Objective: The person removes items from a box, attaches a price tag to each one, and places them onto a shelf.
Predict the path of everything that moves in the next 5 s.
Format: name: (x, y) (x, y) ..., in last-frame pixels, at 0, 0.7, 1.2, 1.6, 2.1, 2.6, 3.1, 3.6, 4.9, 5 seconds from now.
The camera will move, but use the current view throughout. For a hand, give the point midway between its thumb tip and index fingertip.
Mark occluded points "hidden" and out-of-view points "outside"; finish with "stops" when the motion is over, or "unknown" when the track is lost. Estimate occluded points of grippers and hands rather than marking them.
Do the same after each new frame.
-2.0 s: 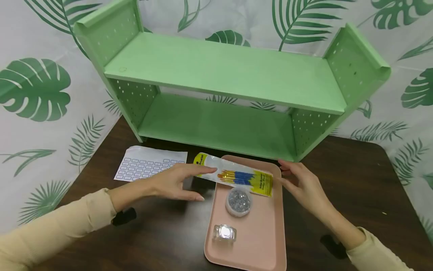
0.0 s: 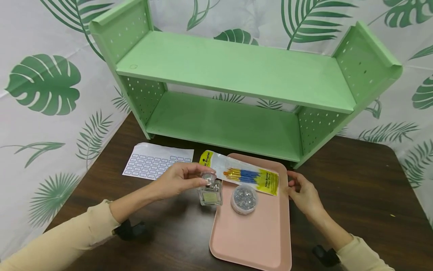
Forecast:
clear glass perfume bottle: (210, 191) (180, 189) (176, 190) stops
left hand: (212, 179) (184, 181) (179, 184) (178, 186) (178, 186) (169, 169) (140, 144) (137, 147) (140, 151) (140, 151)

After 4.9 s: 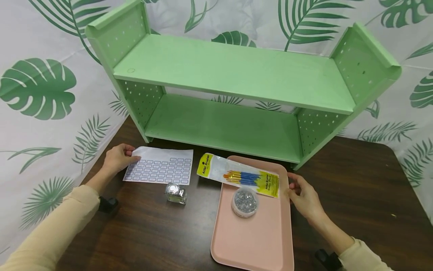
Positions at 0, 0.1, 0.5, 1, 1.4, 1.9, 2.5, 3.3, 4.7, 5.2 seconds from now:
white sheet of blue-bordered price labels: (159, 166) (159, 165) (161, 165) (159, 166) (160, 164) (159, 164) (158, 165) (158, 162) (164, 154) (166, 157)
left hand: (138, 155) (138, 155) (138, 155) (135, 156) (134, 155) (134, 155) (132, 156) (132, 152) (141, 138) (148, 135)
right hand: (290, 181) (290, 181) (290, 182) (290, 182) (290, 181) (266, 166) (201, 159) (194, 158) (207, 145) (192, 146)

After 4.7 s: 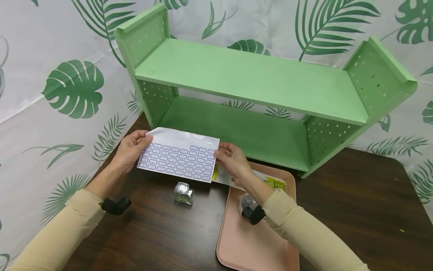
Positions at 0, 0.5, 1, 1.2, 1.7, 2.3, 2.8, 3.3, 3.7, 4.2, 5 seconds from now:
white sheet of blue-bordered price labels: (179, 154) (181, 157) (183, 160) (184, 161) (187, 159) (191, 158) (192, 160) (193, 161) (193, 163) (182, 158) (166, 163)
small blue-bordered price tag sticker: hidden hidden hidden hidden hidden hidden hidden (212, 156) (211, 155) (215, 140) (228, 172)
left hand: (154, 137) (162, 134) (166, 133) (167, 133) (170, 134) (174, 134) (174, 136) (175, 138) (174, 139) (160, 139) (147, 147)
right hand: (218, 148) (204, 148) (202, 151) (203, 152) (205, 151) (210, 149) (211, 152) (211, 154) (211, 153) (219, 138) (230, 167)

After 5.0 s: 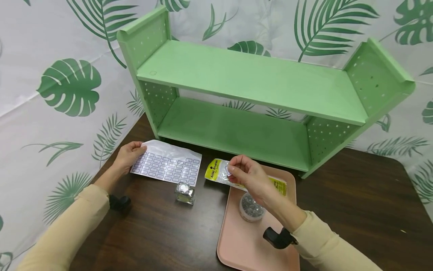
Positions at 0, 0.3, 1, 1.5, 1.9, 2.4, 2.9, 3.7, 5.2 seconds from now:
small blue-bordered price tag sticker: (228, 172) (228, 172) (227, 175) (225, 180) (226, 182) (217, 186) (192, 191) (184, 198) (184, 199)
left hand: (148, 147) (149, 147) (175, 147) (226, 181) (225, 184) (216, 184) (190, 189) (181, 198) (181, 197)
right hand: (230, 167) (230, 171) (229, 176) (230, 183) (230, 184) (225, 189) (199, 194) (191, 199) (192, 198)

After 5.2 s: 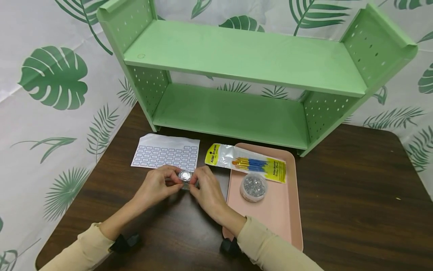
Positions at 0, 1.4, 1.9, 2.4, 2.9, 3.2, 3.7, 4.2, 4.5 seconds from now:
clear glass perfume bottle: (185, 181) (194, 183) (200, 183) (208, 182) (228, 168) (245, 146) (266, 73) (260, 39) (256, 35)
small blue-bordered price tag sticker: (185, 187) (194, 183) (200, 184) (209, 183) (229, 169) (246, 147) (269, 71) (266, 32) (260, 29)
left hand: (182, 185) (139, 100) (140, 96) (142, 95) (141, 96) (140, 96) stops
right hand: (194, 185) (202, 181) (208, 182) (217, 182) (237, 168) (256, 146) (280, 73) (275, 34) (269, 26)

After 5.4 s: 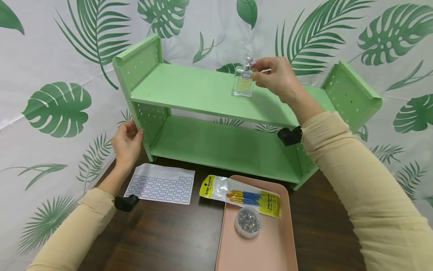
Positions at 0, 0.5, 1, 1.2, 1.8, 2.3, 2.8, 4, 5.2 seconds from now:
left hand: (141, 127) (141, 127) (142, 127) (142, 127) (142, 127) (142, 127) (143, 126) (251, 214) (254, 219)
right hand: (253, 73) (254, 72) (275, 60) (289, 71) (302, 168) (297, 192) (293, 196) stops

